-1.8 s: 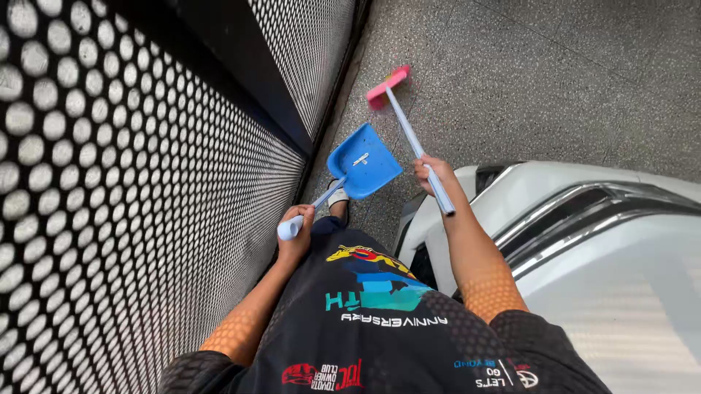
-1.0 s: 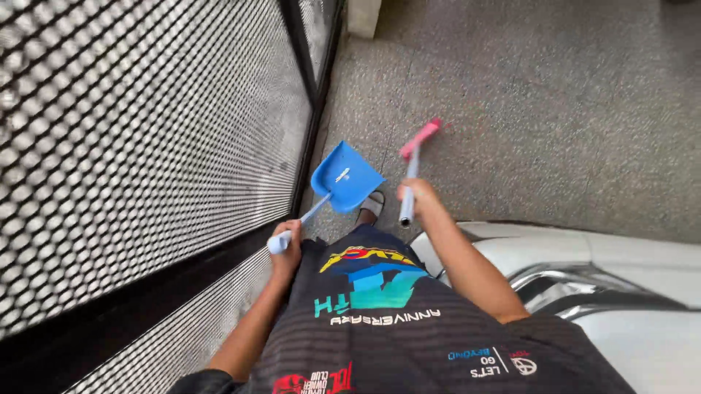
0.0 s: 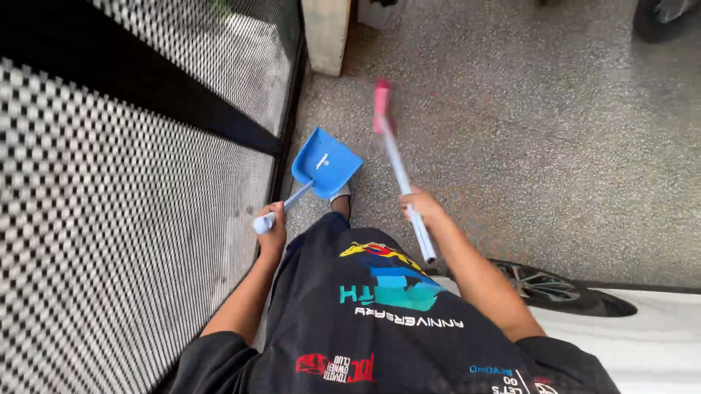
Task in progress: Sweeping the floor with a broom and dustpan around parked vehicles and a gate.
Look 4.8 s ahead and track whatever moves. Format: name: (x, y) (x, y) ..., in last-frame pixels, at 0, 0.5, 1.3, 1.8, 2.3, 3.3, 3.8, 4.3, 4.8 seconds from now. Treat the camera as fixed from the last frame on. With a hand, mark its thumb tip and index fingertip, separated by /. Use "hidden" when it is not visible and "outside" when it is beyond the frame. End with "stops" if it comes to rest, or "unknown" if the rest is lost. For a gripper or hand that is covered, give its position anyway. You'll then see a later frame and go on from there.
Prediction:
pink broom with pale blue handle: (398, 166) (498, 159) (500, 97) (562, 43) outside outside outside outside outside
blue long-handled dustpan: (322, 167) (344, 125) (367, 92) (467, 6) outside outside outside outside outside
left hand: (281, 205)/(281, 209) (301, 153)/(300, 162) (346, 120)/(345, 129) (393, 30)/(389, 40) outside (334, 17)/(341, 23) outside outside outside
right hand: (400, 199)/(401, 197) (520, 195)/(515, 192) (549, 130)/(529, 122) (583, 55)/(579, 55) outside outside outside outside outside

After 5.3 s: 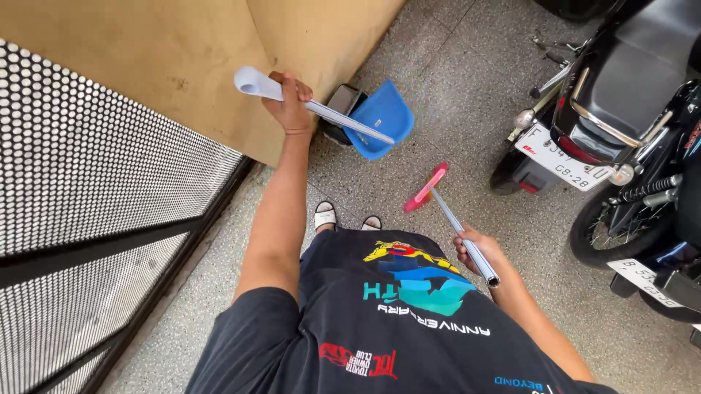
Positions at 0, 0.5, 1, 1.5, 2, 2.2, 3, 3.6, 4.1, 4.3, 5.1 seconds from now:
pink broom with pale blue handle: (452, 219) (453, 218) (457, 216) (455, 217) (468, 234) (455, 232) (385, 218) (367, 226) (352, 229) (365, 247) (434, 255)
blue long-handled dustpan: (378, 123) (381, 113) (380, 123) (377, 132) (324, 194) (317, 222) (299, 215) (293, 215) (289, 217) (291, 222) (314, 219)
left hand: (288, 72)/(287, 86) (269, 86)/(269, 98) (291, 69)/(290, 80) (309, 65)/(301, 81) (312, 223)/(304, 231) (309, 219)/(305, 227) (311, 238)/(307, 238) (311, 238)/(308, 238) (312, 241)/(307, 240) (309, 243)/(305, 242) (312, 231)/(306, 233)
right hand: (460, 228)/(455, 220) (463, 232)/(459, 229) (465, 227)/(465, 229) (470, 224)/(468, 227) (474, 245)/(475, 249) (474, 253)/(464, 237) (410, 243)/(400, 218) (389, 251)/(379, 227) (382, 258)/(372, 236) (390, 268)/(385, 255) (445, 295)/(446, 269)

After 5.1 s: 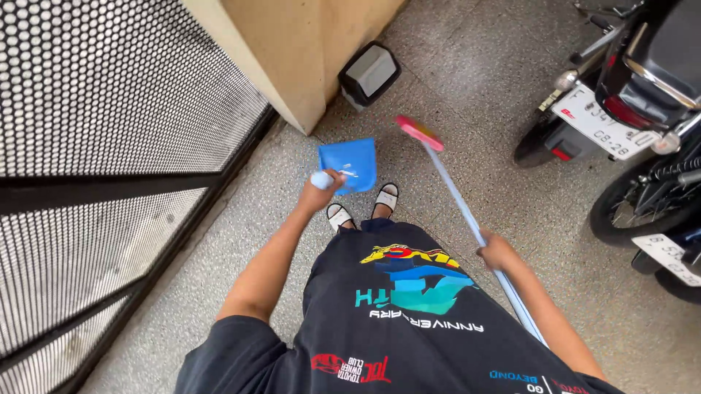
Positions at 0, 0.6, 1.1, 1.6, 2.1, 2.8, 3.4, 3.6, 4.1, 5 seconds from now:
pink broom with pale blue handle: (466, 213) (491, 244) (495, 244) (499, 241) (509, 224) (440, 187) (516, 137) (478, 142) (360, 180) (329, 216)
blue long-handled dustpan: (347, 166) (429, 81) (407, 67) (410, 66) (427, 75) (344, 170) (356, 165) (349, 172) (275, 235) (260, 286)
left hand: (344, 179)/(338, 182) (282, 109)/(285, 115) (251, 167)/(261, 172) (257, 163)/(267, 165) (247, 158)/(255, 167) (344, 206)/(339, 207) (348, 208)/(341, 204) (333, 221)/(328, 221) (291, 287)/(287, 289) (275, 326)/(271, 327)
right hand: (475, 253)/(476, 228) (490, 269)/(490, 269) (496, 264)/(498, 266) (499, 262)/(501, 264) (515, 240)/(514, 245) (445, 216)/(448, 196) (509, 158)/(509, 156) (477, 172)/(481, 172) (373, 180)/(376, 186) (344, 206)/(346, 216)

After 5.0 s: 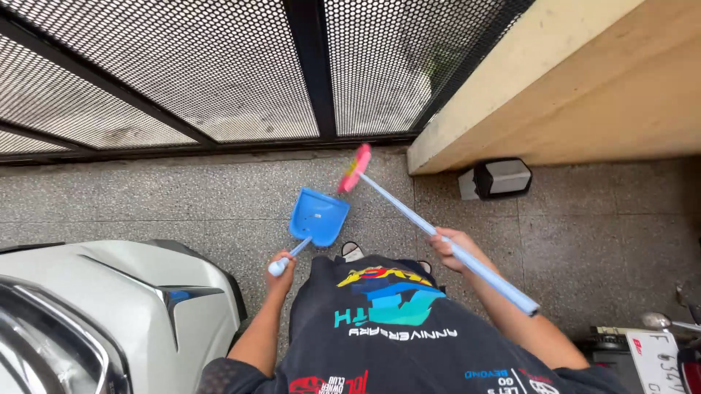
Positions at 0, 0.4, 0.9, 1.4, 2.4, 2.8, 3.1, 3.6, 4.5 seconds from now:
pink broom with pale blue handle: (422, 223) (376, 207) (401, 197) (370, 152) (440, 241) (342, 189) (405, 294) outside (411, 251)
blue long-handled dustpan: (317, 220) (306, 231) (298, 221) (325, 229) outside outside (530, 384) (574, 356) (521, 351)
left hand: (294, 257)/(292, 254) (303, 261)/(300, 259) (294, 277)/(288, 279) (344, 296)/(339, 303) outside (525, 367)/(535, 373) (544, 334)/(555, 336) (560, 301)/(573, 303) (534, 301)/(546, 303)
right hand: (438, 227)/(434, 234) (385, 207)/(387, 213) (424, 201)/(410, 200) (389, 155)/(376, 152) (437, 225)/(439, 224) (354, 197)/(359, 192) (440, 317)/(427, 318) (531, 379)/(528, 374) (439, 292)/(426, 278)

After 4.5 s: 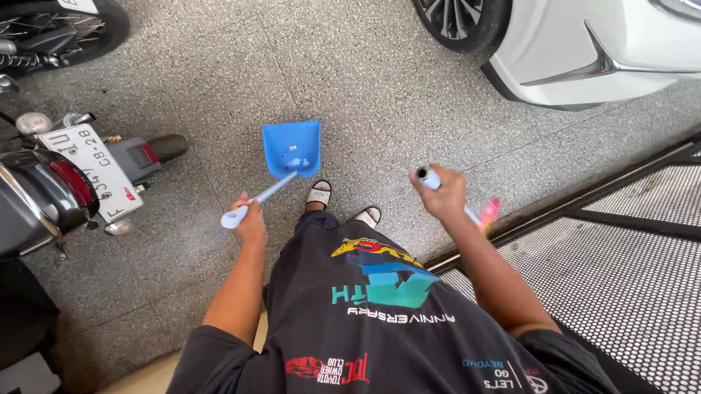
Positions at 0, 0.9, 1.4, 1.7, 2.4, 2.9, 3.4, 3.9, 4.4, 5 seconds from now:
pink broom with pale blue handle: (460, 205) (502, 223) (481, 106) (506, 124) (571, 108) (624, 182) outside outside outside outside
blue long-handled dustpan: (291, 152) (327, 140) (349, 107) (343, 89) (408, 115) (423, 101) (434, 107) (446, 101) (446, 101) hidden
left hand: (256, 199)/(247, 203) (307, 166)/(298, 163) (332, 112)/(325, 108) (338, 80)/(331, 77) (413, 83)/(411, 76) (456, 81)/(457, 74) (487, 65)/(468, 60) (659, 129)/(659, 128) outside outside
right hand: (409, 176)/(426, 184) (457, 194)/(467, 205) (447, 126)/(462, 143) (472, 125)/(477, 145) (524, 97)/(533, 124) (572, 168)/(580, 183) outside outside outside outside

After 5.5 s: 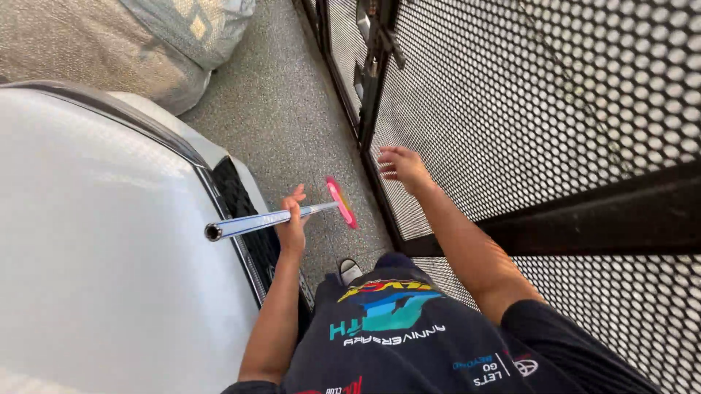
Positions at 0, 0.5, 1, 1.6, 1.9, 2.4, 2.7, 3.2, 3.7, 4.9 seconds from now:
pink broom with pale blue handle: (290, 214) (267, 137) (256, 98) (265, 83) (279, 86) (296, 106) (325, 120) (388, 150) (410, 181) (382, 211)
black perforated metal sliding gate: (548, 175) (548, 175) (548, 175) (548, 175) (548, 175) (546, 135) (551, 199) (582, 363) (516, 355) (516, 355)
left hand: (296, 203)/(303, 202) (270, 123)/(275, 119) (258, 84)/(265, 84) (271, 71)/(280, 74) (285, 74)/(294, 77) (304, 94)/(312, 101) (338, 111)/(342, 122) (404, 155)/(405, 151) (418, 200)/(432, 196) (349, 169)/(372, 163)
right hand: (383, 156)/(378, 153) (368, 58)/(371, 54) (367, 34)/(357, 48) (363, 28)/(388, 1) outside (380, 13)/(390, 5) (415, 74)/(422, 70) (515, 263)/(521, 264) (451, 230)/(455, 229) (365, 236)/(370, 231)

